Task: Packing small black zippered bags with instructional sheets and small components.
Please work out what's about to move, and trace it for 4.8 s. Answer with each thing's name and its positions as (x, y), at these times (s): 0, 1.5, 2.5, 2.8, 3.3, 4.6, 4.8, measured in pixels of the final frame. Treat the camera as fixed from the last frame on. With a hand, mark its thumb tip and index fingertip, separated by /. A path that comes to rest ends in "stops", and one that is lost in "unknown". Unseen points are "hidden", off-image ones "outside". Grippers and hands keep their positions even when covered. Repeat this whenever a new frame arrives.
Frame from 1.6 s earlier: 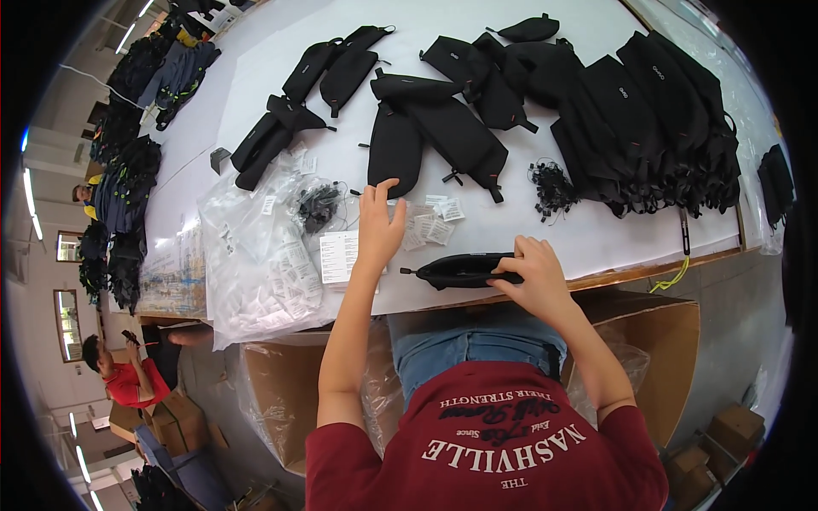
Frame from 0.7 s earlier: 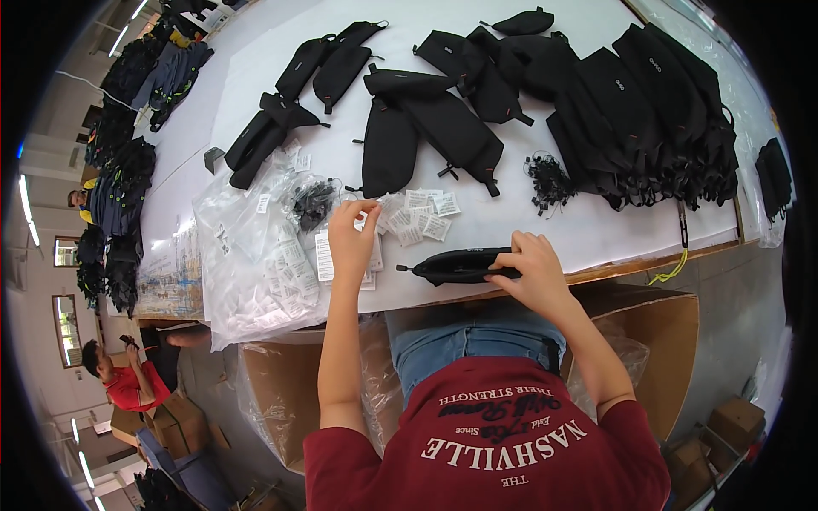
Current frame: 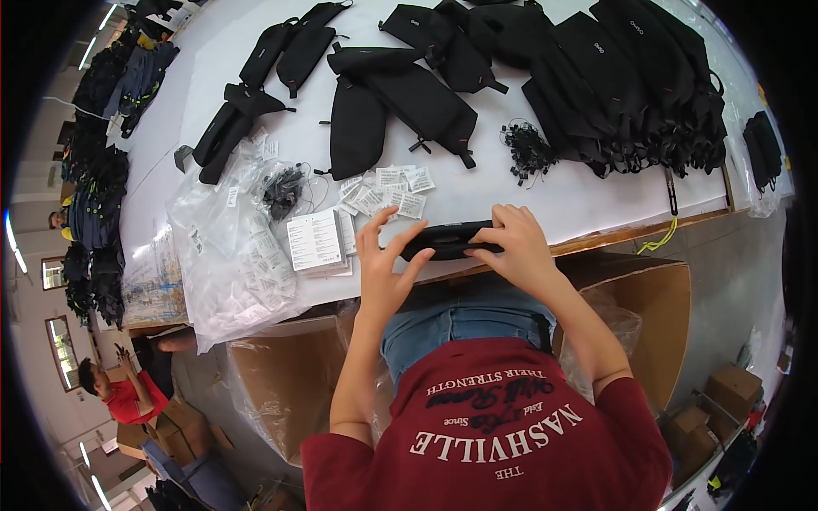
black zippered pouch: (449, 240) (460, 269) (422, 242) (454, 273) (430, 249) (461, 282) (476, 287)
left hand: (425, 250)/(415, 227) (464, 263)/(467, 252) (406, 220)/(423, 234) (449, 264)/(457, 246) (423, 236)/(436, 231) (416, 300)/(405, 266) (427, 308)/(418, 273)
right hand: (473, 255)/(480, 244) (496, 218)/(499, 208) (462, 319)/(475, 310) (499, 215)/(502, 202) (464, 311)/(467, 298) (514, 271)/(515, 249) (539, 278)/(534, 259)

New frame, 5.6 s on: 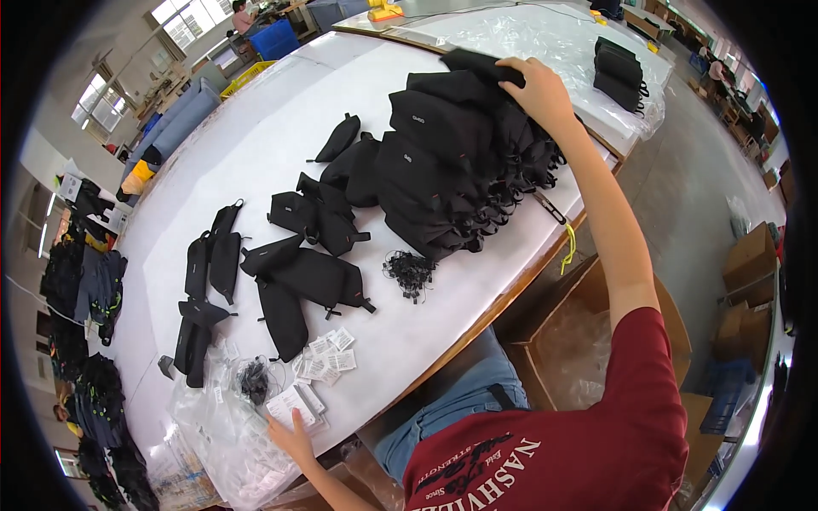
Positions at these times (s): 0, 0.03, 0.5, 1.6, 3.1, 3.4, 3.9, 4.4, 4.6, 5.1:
black zippered pouch: (483, 68) (482, 74) (446, 83) hidden hidden hidden hidden hidden hidden hidden
printed hang tag cards: hidden hidden (286, 408) (334, 413) (383, 395) stops
left hand: (294, 410)/(264, 414) (294, 411)/(265, 415) (286, 416)/(272, 420) (322, 407)/(306, 404) (393, 384)/(385, 373) (389, 385)/(386, 373) (398, 387)/(399, 385) (395, 385)/(381, 376) (394, 387)/(380, 381) (397, 391)/(387, 387)
right hand: (510, 77)/(504, 57) (509, 83)/(501, 63) (453, 270)/(454, 261) (414, 256)/(418, 252) (409, 374)/(393, 360) (413, 378)/(393, 362) (411, 386)/(392, 369) (407, 381)/(408, 379) stops

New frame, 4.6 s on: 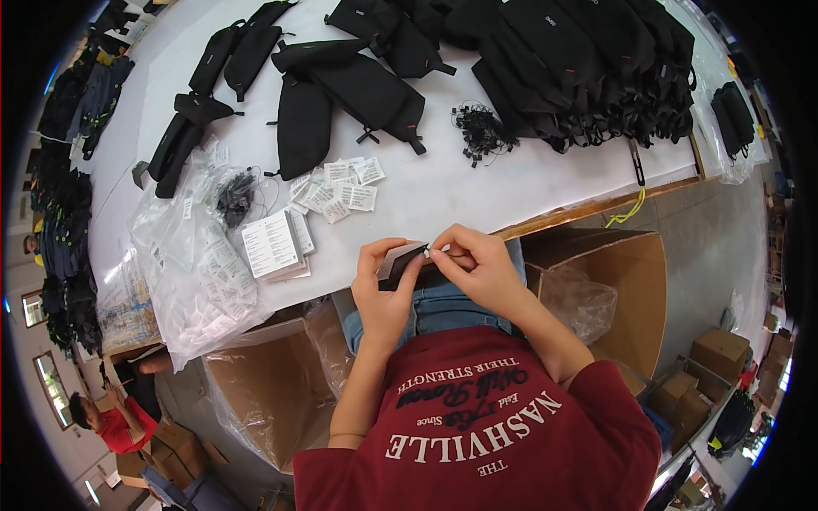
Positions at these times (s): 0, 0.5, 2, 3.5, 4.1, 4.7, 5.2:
black zippered pouch: (406, 118) (406, 118) (406, 118) (421, 245) (404, 228) (389, 242) (386, 251)
printed hang tag cards: (403, 266) (405, 269) (461, 229) (469, 156) stops
black tag string fastener: (427, 252) (427, 251) (474, 223) (460, 190) stops
left hand: (419, 257)/(406, 243) (418, 264)/(410, 255) (384, 137)/(386, 143) (309, 222)/(310, 215) (401, 250)/(368, 219) (389, 252)/(357, 228) (386, 253)/(359, 231)
right hand: (437, 256)/(440, 253) (436, 252)/(439, 250) (475, 230)/(470, 236) (469, 259)/(435, 218) (441, 243)/(425, 211) (431, 245)/(422, 226) (416, 266)/(411, 240)

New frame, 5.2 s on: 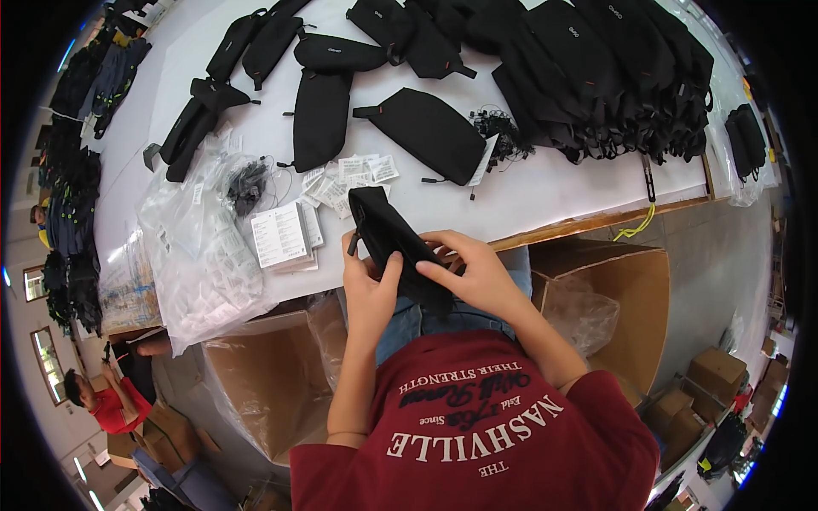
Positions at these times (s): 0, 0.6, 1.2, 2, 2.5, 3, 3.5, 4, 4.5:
black zippered pouch: (396, 249) (408, 224) (387, 247) (406, 245) (404, 245) (401, 242) (383, 238) (361, 237) (419, 259)
left hand: (396, 251)/(369, 227) (414, 267)/(395, 248) (433, 304)/(423, 303) (413, 283)/(410, 254) (418, 278)/(414, 249) (389, 269)/(375, 242) (379, 247)/(384, 231) (345, 240)/(358, 221) (407, 259)/(412, 243)
right hand: (425, 265)/(422, 240) (428, 260)/(427, 233) (413, 264)/(407, 241) (436, 237)/(427, 223) (440, 262)/(426, 235) (442, 255)/(429, 231) (428, 273)/(418, 252) (431, 297)/(415, 246) (439, 221)/(432, 201)

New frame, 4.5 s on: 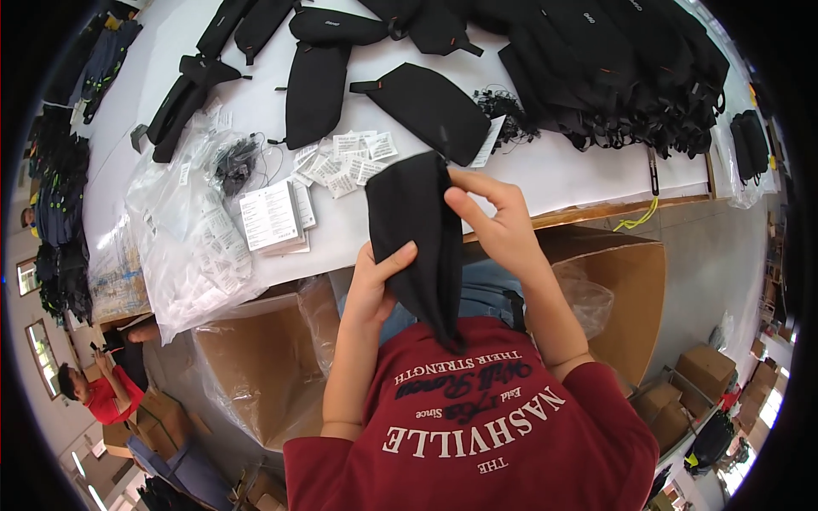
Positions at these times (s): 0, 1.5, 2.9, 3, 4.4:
black zippered pouch: (417, 243) (381, 220) (408, 238) (408, 238) (380, 214)
left hand: (406, 243)/(411, 226) (370, 216)/(382, 206) (394, 237)/(402, 226) (392, 236)/(402, 226) (386, 240)/(357, 209)
right hand: (442, 205)/(434, 182) (416, 296)/(422, 295) (459, 231)/(450, 173) (461, 208)/(459, 151) (437, 229)/(439, 214)

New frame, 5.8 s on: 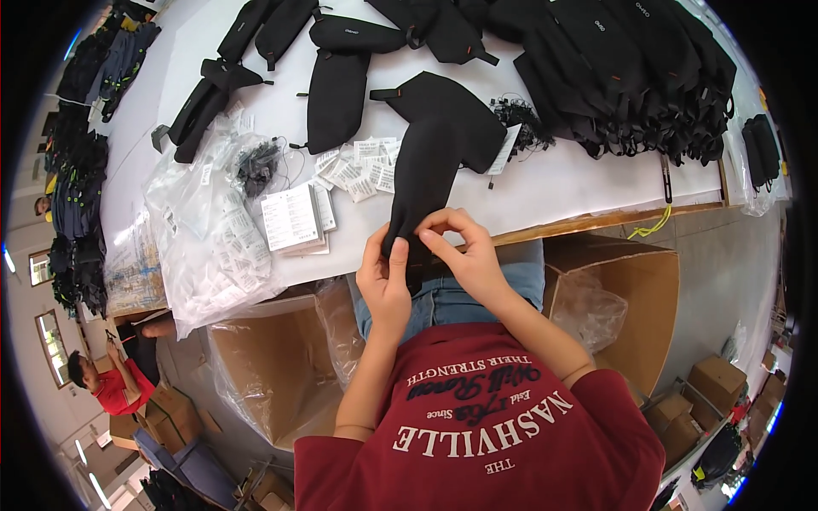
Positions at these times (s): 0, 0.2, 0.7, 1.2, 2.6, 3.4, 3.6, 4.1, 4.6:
black zippered pouch: (422, 179) (399, 192) (420, 247) (433, 250) (706, 90) hidden hidden hidden hidden
black zippered pouch: (451, 112) (451, 112) (451, 112) (451, 112) (451, 112) (440, 106) (443, 97) (436, 199) (407, 194)
left hand: (400, 241)/(390, 221) (388, 243)/(382, 219) (366, 250)/(349, 220) (370, 243)/(371, 239) (350, 225)/(358, 227) (469, 291)/(471, 284) (444, 253)/(443, 239) (425, 230)/(436, 204) (424, 244)/(422, 219)
right hand: (424, 239)/(418, 226) (423, 248)/(421, 208) (461, 241)/(454, 220) (473, 228)/(481, 226) (727, 107)/(730, 105) (453, 140)/(450, 111) (484, 112)/(478, 100) (493, 208)/(480, 188) (439, 264)/(430, 235)

